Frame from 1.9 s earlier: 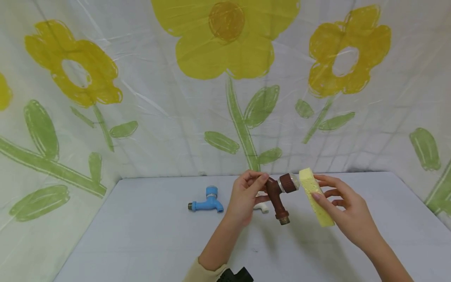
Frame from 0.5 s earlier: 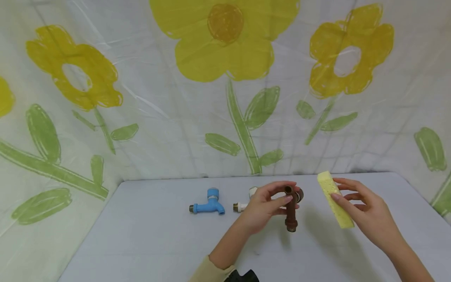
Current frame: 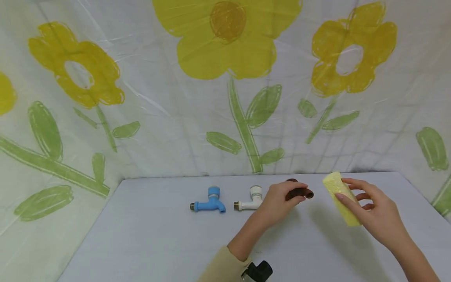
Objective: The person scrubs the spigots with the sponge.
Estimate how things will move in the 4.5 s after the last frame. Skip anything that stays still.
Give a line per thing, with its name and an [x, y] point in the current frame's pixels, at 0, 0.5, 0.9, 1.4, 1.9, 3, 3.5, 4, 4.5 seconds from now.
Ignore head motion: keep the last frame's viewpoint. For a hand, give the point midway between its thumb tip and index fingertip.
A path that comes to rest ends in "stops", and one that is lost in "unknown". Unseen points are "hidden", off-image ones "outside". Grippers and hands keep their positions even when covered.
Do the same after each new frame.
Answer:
yellow sponge: [342, 199] [348, 199] [349, 199] [350, 200] [350, 200] [340, 202] [320, 198] [300, 191] [286, 198]
brown spigot: [300, 192] [304, 197] [305, 203] [304, 204] [303, 206] [299, 211] stops
left hand: [304, 194] [309, 202] [309, 207] [306, 210] [296, 207] [269, 199] [246, 199] [246, 205] [245, 207]
right hand: [337, 188] [342, 189] [343, 190] [344, 190] [344, 190] [334, 191] [314, 188] [292, 182] [277, 189]

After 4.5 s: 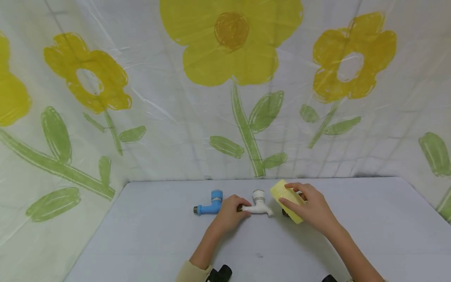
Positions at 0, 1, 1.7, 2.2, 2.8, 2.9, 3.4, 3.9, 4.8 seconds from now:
yellow sponge: [288, 201] [286, 209] [288, 197] [287, 195] [281, 198] [283, 197] [293, 188] [291, 193] [280, 203]
white spigot: [259, 207] [261, 205] [262, 189] [263, 189] [261, 190] [261, 190] [272, 203] [265, 195] [258, 198]
left hand: [248, 210] [245, 205] [243, 193] [246, 193] [246, 193] [247, 192] [256, 200] [249, 196] [255, 198]
right hand: [280, 193] [278, 201] [280, 195] [278, 198] [276, 202] [277, 201] [286, 190] [282, 195] [270, 208]

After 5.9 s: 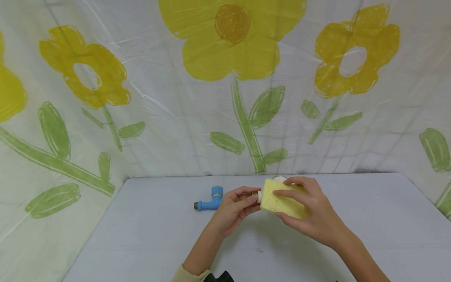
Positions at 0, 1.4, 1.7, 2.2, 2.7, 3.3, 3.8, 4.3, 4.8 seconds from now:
white spigot: [260, 196] [266, 215] [262, 212] [259, 208] [252, 195] [251, 196] [249, 194] [246, 192] [240, 190]
left hand: [257, 194] [258, 198] [256, 197] [254, 193] [254, 198] [254, 198] [254, 200] [247, 191] [238, 184]
right hand: [272, 204] [275, 199] [277, 200] [277, 198] [274, 201] [278, 200] [278, 202] [283, 202] [279, 205]

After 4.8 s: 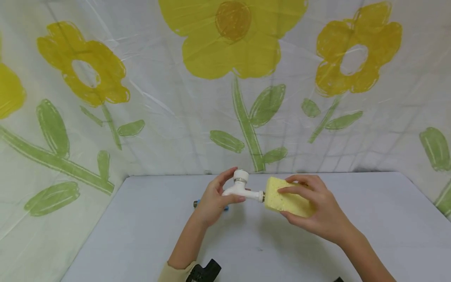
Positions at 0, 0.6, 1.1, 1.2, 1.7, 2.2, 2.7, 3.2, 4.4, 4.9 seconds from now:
yellow sponge: [288, 197] [289, 196] [289, 195] [288, 195] [287, 195] [280, 198] [273, 201] [273, 204] [268, 212] [276, 203]
white spigot: [240, 189] [241, 189] [248, 191] [250, 191] [251, 194] [252, 192] stops
right hand: [279, 204] [280, 203] [279, 201] [278, 201] [277, 202] [271, 205] [265, 209] [264, 211] [259, 217] [265, 211]

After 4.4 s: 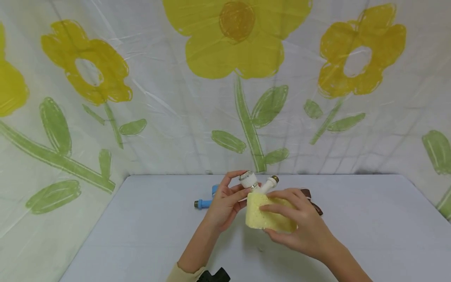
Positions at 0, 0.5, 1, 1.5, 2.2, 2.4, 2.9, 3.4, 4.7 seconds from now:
yellow sponge: [269, 213] [277, 204] [270, 214] [285, 195] [283, 192] [279, 195] [280, 200] [277, 203] [285, 199]
white spigot: [255, 188] [253, 190] [253, 188] [257, 197] [261, 201] [257, 201] [252, 194] [249, 189] [236, 182]
left hand: [245, 180] [243, 180] [245, 185] [250, 181] [258, 187] [256, 180] [249, 182] [243, 181] [222, 168]
right hand: [261, 218] [267, 212] [260, 219] [275, 197] [279, 199] [273, 200] [274, 206] [270, 209] [278, 203]

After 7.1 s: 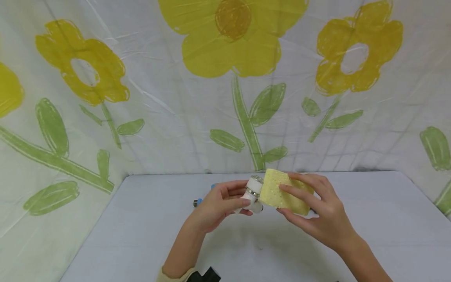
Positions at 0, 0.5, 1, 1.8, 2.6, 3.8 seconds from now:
yellow sponge: [285, 193] [285, 192] [282, 199] [282, 210] [284, 209] [281, 198]
white spigot: [250, 197] [247, 192] [244, 188] [248, 204] [247, 203] [243, 195]
left hand: [250, 192] [244, 194] [244, 189] [245, 201] [243, 201] [238, 183]

